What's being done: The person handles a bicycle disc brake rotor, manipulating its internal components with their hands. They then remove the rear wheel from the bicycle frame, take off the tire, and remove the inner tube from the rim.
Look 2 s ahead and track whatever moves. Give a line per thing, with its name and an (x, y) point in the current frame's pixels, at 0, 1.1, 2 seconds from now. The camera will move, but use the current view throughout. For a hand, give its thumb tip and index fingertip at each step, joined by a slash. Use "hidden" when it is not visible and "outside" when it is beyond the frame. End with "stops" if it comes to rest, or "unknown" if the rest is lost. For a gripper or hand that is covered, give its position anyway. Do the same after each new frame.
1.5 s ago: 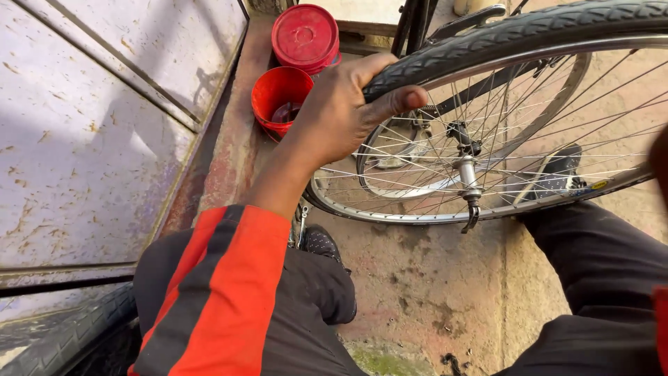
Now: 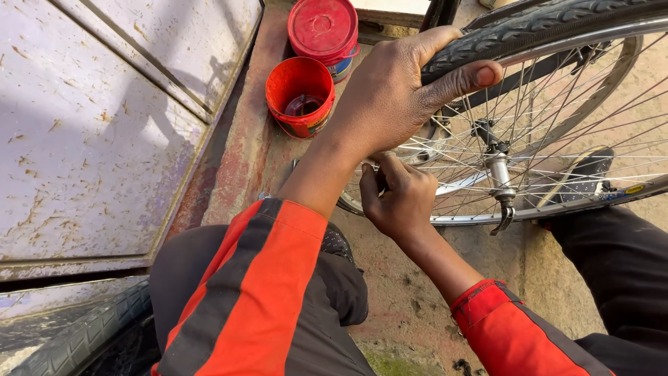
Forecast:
right hand: (370, 171)/(367, 166) (369, 167)/(367, 163) (364, 171)/(359, 186)

